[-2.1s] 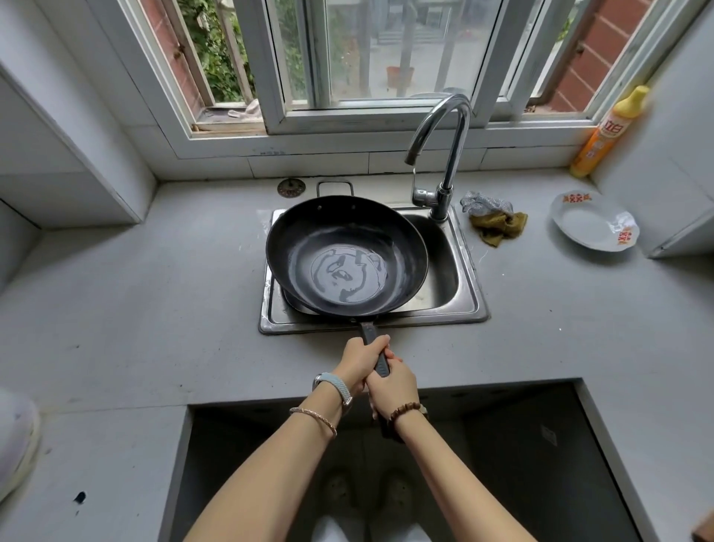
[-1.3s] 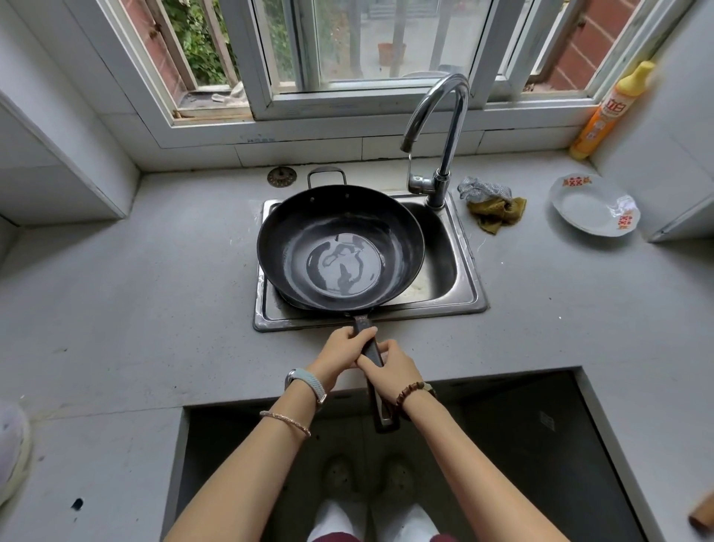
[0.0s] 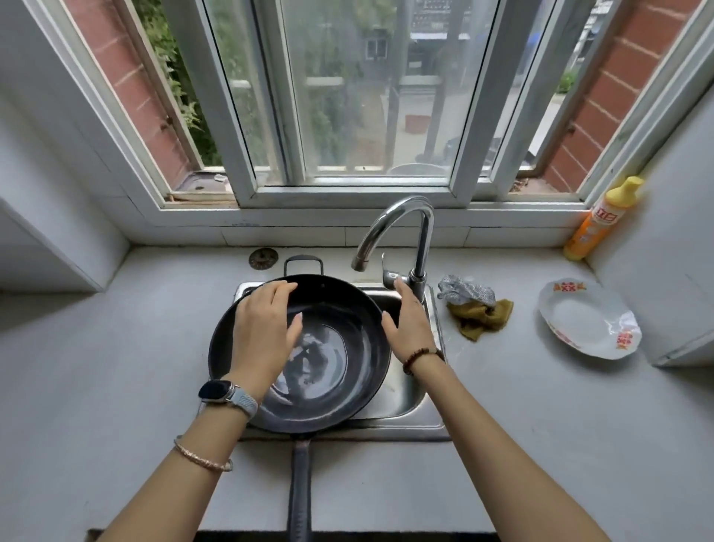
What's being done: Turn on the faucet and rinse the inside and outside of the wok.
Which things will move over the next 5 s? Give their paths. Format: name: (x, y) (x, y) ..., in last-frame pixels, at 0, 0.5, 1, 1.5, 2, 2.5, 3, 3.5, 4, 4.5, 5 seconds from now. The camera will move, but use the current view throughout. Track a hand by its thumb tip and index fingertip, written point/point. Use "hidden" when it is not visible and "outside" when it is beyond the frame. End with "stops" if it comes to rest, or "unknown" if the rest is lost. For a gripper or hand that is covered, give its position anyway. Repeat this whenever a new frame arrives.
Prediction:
black wok with long handle: (301, 353) (301, 353) (301, 353) (301, 353) (301, 353) (302, 347) (306, 342) (312, 343) (303, 351) (317, 350) (347, 355)
left hand: (296, 315)/(292, 287) (298, 290)/(291, 265) (279, 300)/(272, 275) (267, 340)/(259, 317) (260, 450)/(259, 440) (313, 460)/(312, 482) (323, 476)/(320, 496) (326, 485)/(325, 507) (319, 495)/(316, 515) (332, 499)/(324, 511) (354, 497)/(348, 518)
right hand: (385, 310)/(397, 277) (380, 275)/(384, 255) (381, 282)/(370, 257) (388, 303)/(388, 283) (321, 442)/(336, 424) (285, 510)/(292, 492) (295, 513)/(302, 490) (304, 526)/(299, 525) (284, 534)/(297, 506) (297, 540)/(298, 521) (317, 541)/(325, 512)

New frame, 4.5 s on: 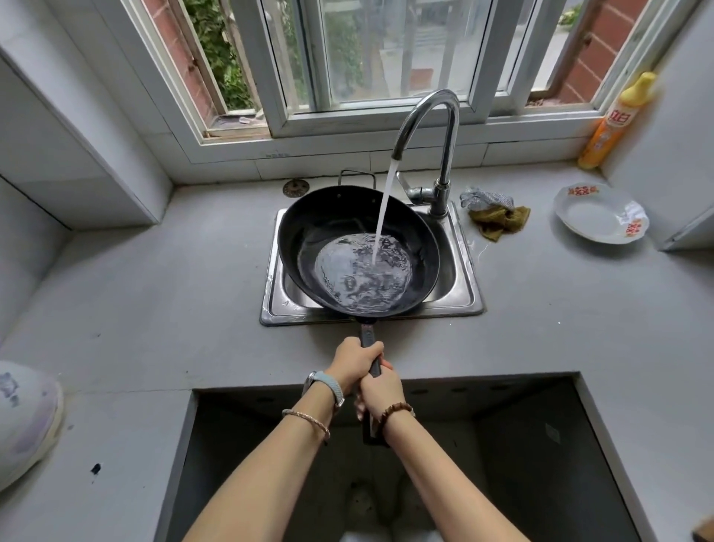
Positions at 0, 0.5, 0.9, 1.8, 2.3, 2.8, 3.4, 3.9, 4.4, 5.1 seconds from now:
black wok with long handle: (359, 251) (386, 253) (379, 254) (360, 254) (365, 255) (361, 254) (365, 257) (357, 256) (353, 256) (321, 234)
left hand: (387, 346)/(381, 358) (405, 345)/(402, 357) (398, 347)/(397, 359) (384, 346)/(382, 358) (391, 344)/(389, 354) (389, 346)/(388, 358) (394, 334)/(391, 343) (392, 344)/(390, 355) (394, 340)/(383, 353) (347, 337)/(344, 346)
right hand: (362, 374)/(361, 365) (379, 372)/(382, 357) (378, 378)/(377, 359) (361, 377)/(360, 366) (368, 372)/(366, 364) (367, 378)/(370, 361) (374, 363)/(371, 356) (375, 374)/(372, 359) (374, 371)/(371, 369) (325, 351)/(336, 356)

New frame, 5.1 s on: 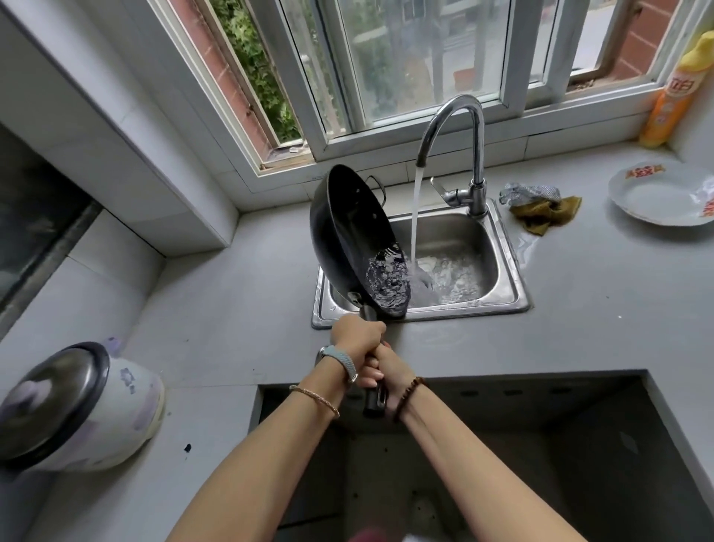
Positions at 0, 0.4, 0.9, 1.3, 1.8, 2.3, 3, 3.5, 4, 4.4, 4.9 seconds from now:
black wok with long handle: (357, 242) (342, 236) (326, 219) (327, 221) (327, 221) (286, 163) (293, 151) (331, 212) (378, 270) (409, 282) (409, 285)
left hand: (380, 333)/(381, 343) (367, 326)/(367, 333) (352, 312)/(344, 322) (353, 311)/(342, 323) (347, 312)/(336, 321) (304, 281)/(296, 290) (310, 269)/(302, 278) (363, 298)/(360, 308) (432, 336)/(425, 350) (461, 345)/(462, 360) (462, 385)/(464, 403)
right hand: (360, 346)/(368, 349) (346, 333)/(364, 355) (330, 327)/(350, 354) (331, 328)/(350, 356) (327, 327)/(347, 358) (286, 295)/(308, 327) (289, 287)/(314, 317) (336, 317)/(344, 320) (415, 364)/(412, 359) (437, 377)/(439, 372) (437, 424)/(431, 421)

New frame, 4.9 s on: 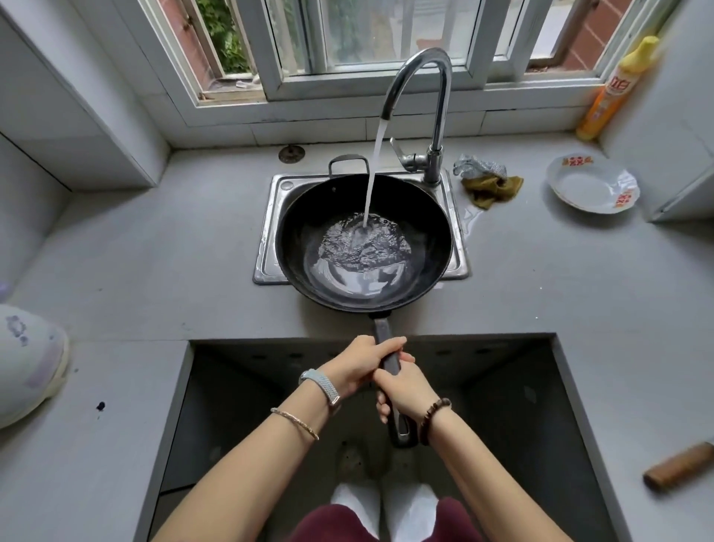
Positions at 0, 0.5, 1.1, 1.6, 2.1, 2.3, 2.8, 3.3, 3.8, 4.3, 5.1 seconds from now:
black wok with long handle: (364, 242) (362, 244) (362, 242) (361, 236) (363, 238) (361, 240) (360, 240) (363, 252) (361, 246) (362, 249) (349, 221)
left hand: (405, 341)/(405, 359) (403, 341)/(402, 354) (401, 340)/(400, 361) (398, 304)/(394, 323) (400, 324)/(398, 343) (398, 335)/(396, 353) (396, 302)/(387, 323) (400, 360)/(398, 378) (399, 310)/(394, 335) (400, 339)/(397, 355) (385, 291)/(388, 312)
right hand: (379, 377)/(374, 374) (372, 376)/(367, 372) (369, 379)/(365, 376) (362, 337)/(362, 340) (363, 358)/(362, 358) (360, 370)/(359, 371) (353, 329)/(353, 328) (358, 399)/(359, 398) (351, 339)/(356, 341) (362, 374)/(360, 375) (346, 307)/(357, 308)

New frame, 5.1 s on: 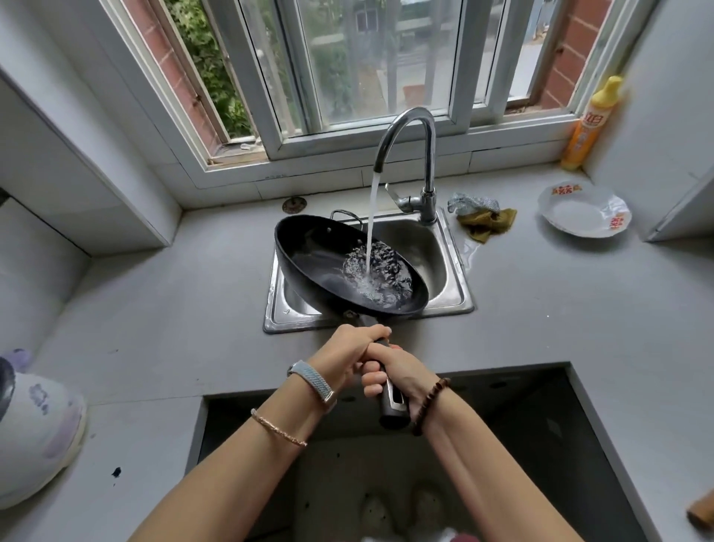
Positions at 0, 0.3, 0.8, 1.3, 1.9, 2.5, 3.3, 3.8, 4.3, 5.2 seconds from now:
black wok with long handle: (350, 268) (332, 250) (300, 212) (276, 165) (268, 158) (276, 160) (351, 235) (354, 253) (371, 277) (419, 253)
left hand: (391, 332)/(395, 353) (367, 323)/(360, 331) (341, 298)/(329, 306) (316, 267)/(305, 282) (307, 265)/(296, 281) (317, 265)/(306, 281) (381, 304)/(379, 311) (361, 310)/(352, 319) (389, 322)/(391, 326) (463, 322)/(469, 337)
right hand: (353, 352)/(365, 353) (332, 332)/(352, 343) (315, 300)/(334, 317) (299, 273)/(319, 296) (293, 272)/(315, 298) (299, 273)/(319, 295) (354, 311)/(374, 313) (326, 315)/(344, 311) (355, 335)/(359, 332) (441, 358)/(439, 349)

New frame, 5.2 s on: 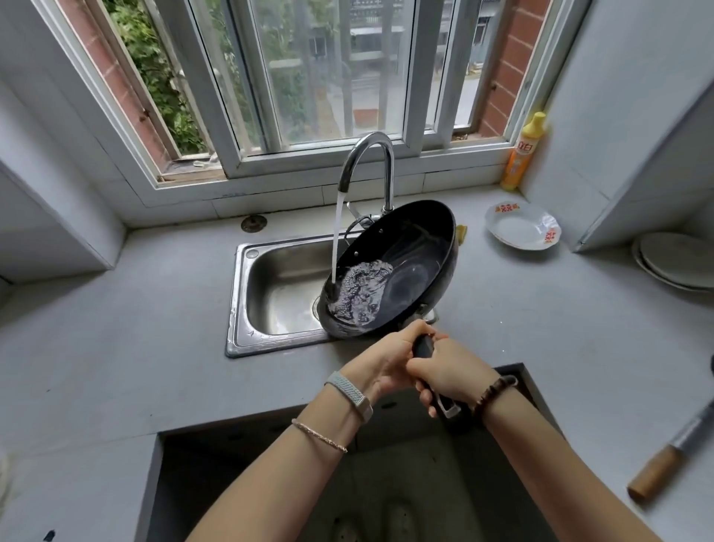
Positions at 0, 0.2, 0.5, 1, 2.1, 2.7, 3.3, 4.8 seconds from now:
black wok with long handle: (389, 269) (396, 261) (400, 246) (357, 262) (297, 214) (320, 209) (327, 237) (230, 205)
left hand: (433, 333)/(440, 346) (437, 333)/(439, 340) (438, 335)/(439, 343) (402, 332)/(405, 358) (345, 308)/(347, 318) (371, 295)/(381, 305) (374, 305)/(380, 319) (254, 312)/(244, 325)
right hand: (415, 368)/(413, 360) (421, 373)/(419, 375) (415, 374)/(418, 375) (378, 369)/(379, 357) (337, 342)/(333, 332) (360, 326)/(358, 316) (363, 342)/(361, 335) (250, 327)/(259, 350)

